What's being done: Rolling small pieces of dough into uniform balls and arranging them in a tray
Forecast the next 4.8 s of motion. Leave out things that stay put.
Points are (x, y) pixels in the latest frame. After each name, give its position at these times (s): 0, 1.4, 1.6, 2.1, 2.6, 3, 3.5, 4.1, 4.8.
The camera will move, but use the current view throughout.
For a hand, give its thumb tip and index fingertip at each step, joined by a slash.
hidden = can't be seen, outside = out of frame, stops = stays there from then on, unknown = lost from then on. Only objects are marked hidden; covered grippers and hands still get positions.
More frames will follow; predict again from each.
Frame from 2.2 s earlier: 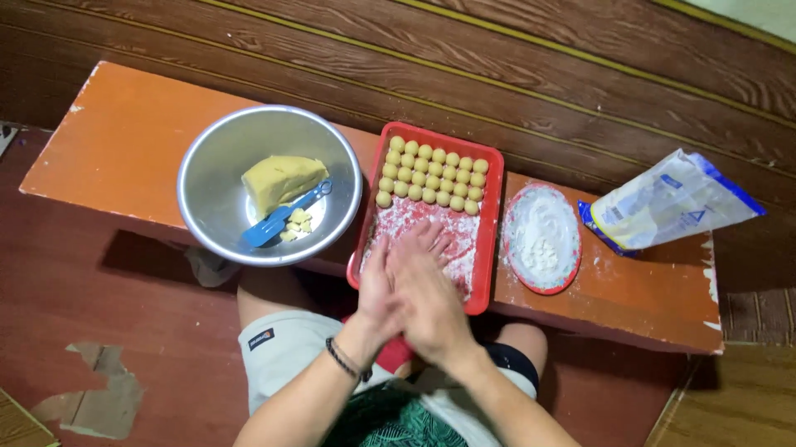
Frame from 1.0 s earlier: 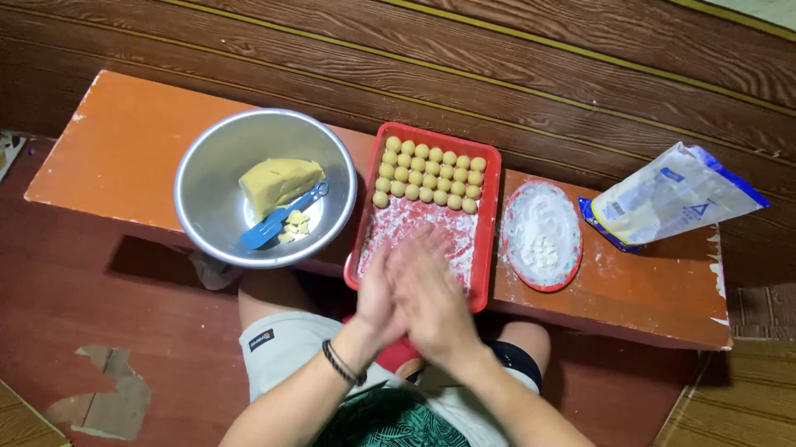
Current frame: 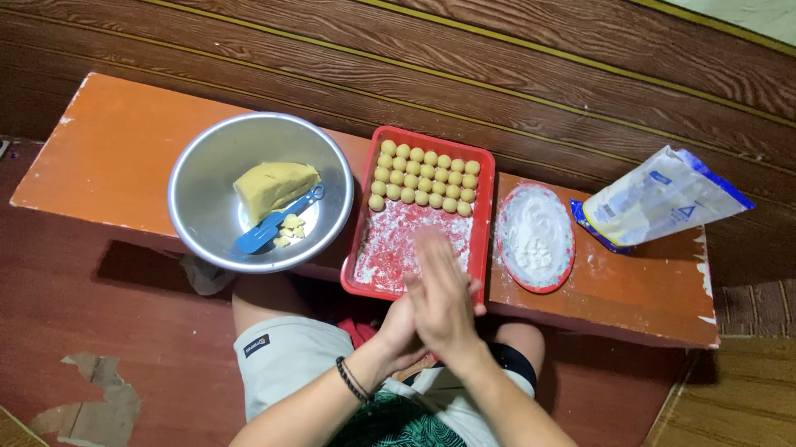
left hand: (409, 271)/(451, 273) (377, 249)/(410, 240) (391, 261)/(440, 266) (410, 272)/(441, 267) (399, 260)/(434, 248) (408, 266)/(440, 259) (404, 239)/(437, 235) (382, 232)/(425, 227) (432, 243)/(443, 227)
right hand: (404, 280)/(408, 252) (378, 308)/(382, 264) (376, 309)/(374, 270) (395, 277)/(396, 237) (387, 310)/(391, 257) (412, 293)/(414, 243) (393, 272)/(398, 236) (382, 276)/(382, 231) (452, 268)/(459, 237)

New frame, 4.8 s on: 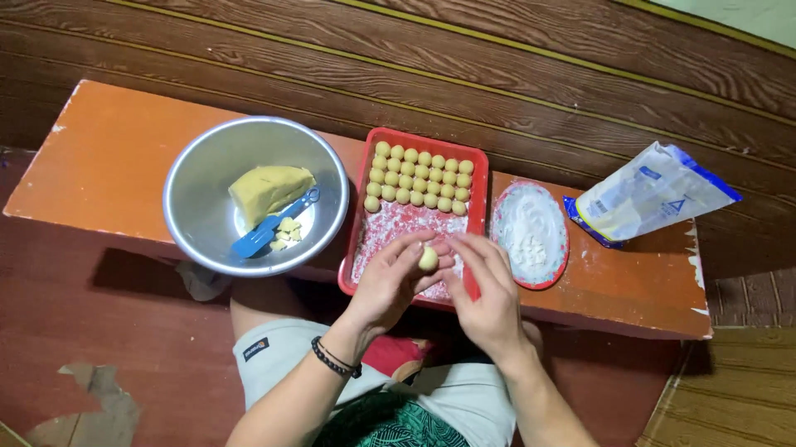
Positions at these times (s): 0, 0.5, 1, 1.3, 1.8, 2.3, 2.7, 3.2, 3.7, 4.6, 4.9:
round yellow dough ball: (428, 260) (432, 282) (411, 233) (403, 212) (406, 209) (393, 208) (380, 207) stops
small clump of yellow dough scraps: (286, 233) (286, 233) (286, 233) (286, 233) (286, 233) (286, 233) (286, 233) (273, 244) (271, 238) (265, 224) (298, 197)
left hand: (420, 244)/(430, 228) (422, 273)/(434, 266) (413, 313)/(417, 297) (413, 306)/(416, 290) (415, 309)/(417, 292) (356, 282)/(362, 279) (299, 273)/(285, 258) (304, 273)/(290, 262) (306, 273)/(290, 263) (284, 244)/(289, 236) (259, 230)/(259, 221)
right hand: (441, 268)/(446, 238) (422, 297)/(427, 266) (410, 244)/(409, 225) (403, 220)/(401, 202) (405, 219)/(408, 202) (361, 210)/(356, 192) (319, 246)/(327, 230) (302, 256)/(299, 241) (292, 214)/(289, 210) (271, 214)/(260, 208) (295, 192)/(295, 208)

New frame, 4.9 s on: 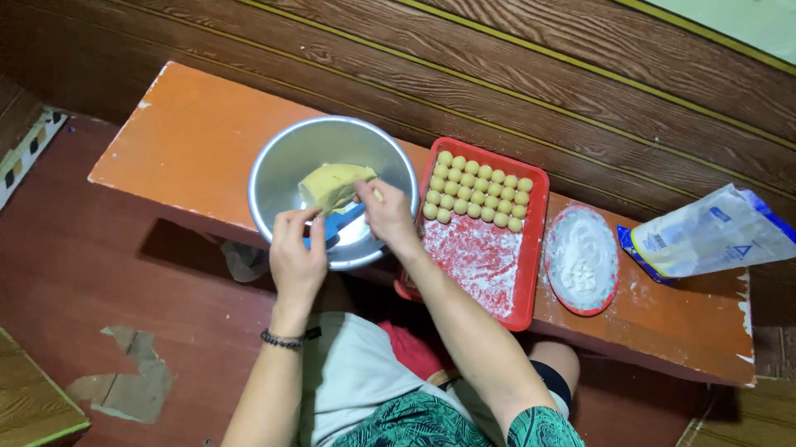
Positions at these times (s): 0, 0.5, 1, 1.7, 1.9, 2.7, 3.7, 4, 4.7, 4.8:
left hand: (325, 221)/(327, 212) (326, 225)/(331, 216) (323, 224)/(330, 216) (325, 226)/(332, 218) (326, 227)/(332, 219) (329, 224)/(335, 217) (334, 226)/(340, 219) (333, 225)/(338, 219) (334, 230)/(341, 225) (334, 230)/(341, 225)
right hand: (358, 186)/(355, 202) (373, 185)/(361, 198) (358, 181)/(362, 213) (363, 193)/(355, 193) (354, 195)/(359, 219) (357, 192)/(356, 209) (367, 186)/(371, 218) (361, 193)/(360, 211) (361, 197)/(358, 206) (358, 202)/(353, 190)

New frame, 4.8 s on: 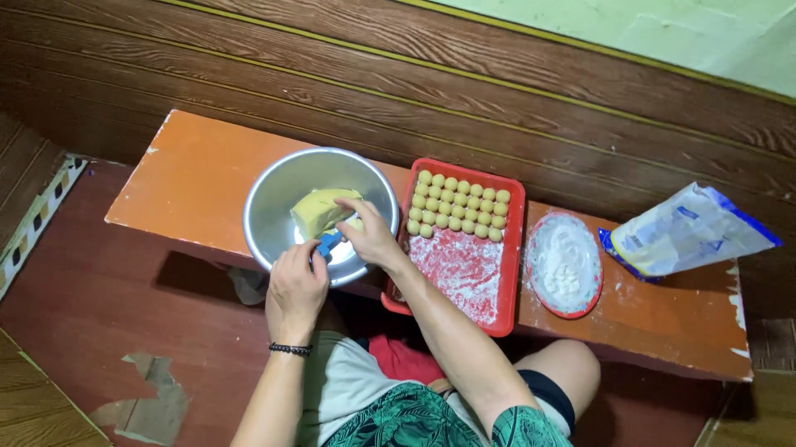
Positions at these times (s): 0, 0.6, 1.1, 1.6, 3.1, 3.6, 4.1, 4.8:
small clump of yellow dough scraps: hidden (440, 267) (452, 299) (458, 312) (471, 283) (468, 304) stops
left hand: (315, 250)/(322, 245) (389, 276)/(391, 263) (464, 311)/(460, 305) (461, 315)/(459, 321) (474, 293)/(471, 293) (462, 293)/(462, 303) (459, 294)/(461, 300) (463, 303)/(463, 294)
right hand: (343, 225)/(337, 214) (435, 275)/(435, 259) (466, 325)/(467, 296) (463, 325)/(463, 301) (473, 290)/(474, 278) (475, 298)/(473, 286) (470, 307)/(469, 293) (468, 314)/(467, 296)

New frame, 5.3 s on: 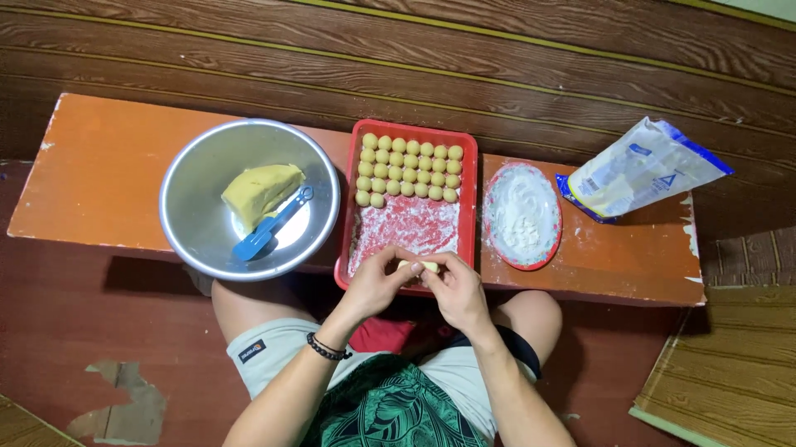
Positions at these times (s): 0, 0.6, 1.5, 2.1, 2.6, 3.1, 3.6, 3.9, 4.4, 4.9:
small clump of yellow dough scraps: (420, 266) (416, 259) (429, 241) (418, 258) (420, 252) (412, 257) (419, 259) stops
left hand: (421, 268)/(418, 261) (412, 267)/(410, 252) (419, 274)/(425, 243) (421, 263)/(418, 249) (409, 259)/(408, 241) (426, 268)/(422, 242) (419, 268)/(420, 253) stops
right hand: (425, 275)/(420, 260) (429, 263)/(426, 249) (423, 256)/(436, 238) (424, 264)/(425, 247) (435, 258)/(438, 243) (425, 268)/(420, 249) (423, 268)/(426, 250) (430, 266)/(432, 247) (431, 261)/(426, 259) (427, 262)/(424, 256)

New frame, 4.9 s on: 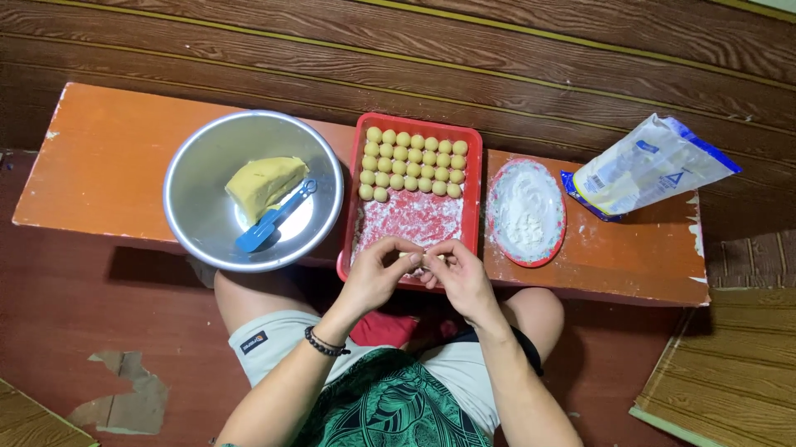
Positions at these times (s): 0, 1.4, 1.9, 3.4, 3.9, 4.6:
small clump of yellow dough scraps: (420, 258) (430, 258) (413, 234) (422, 239) (420, 255) (429, 251)
left hand: (421, 261)/(423, 250) (421, 272)/(425, 259) (412, 242)/(416, 232) (416, 242)/(427, 247) (423, 262)/(422, 259) (422, 262)/(421, 250)
right hand: (429, 258)/(426, 252) (445, 253)/(443, 234) (414, 261)/(410, 250) (418, 261)/(422, 247) (420, 267)/(423, 251) (436, 249)/(436, 233)

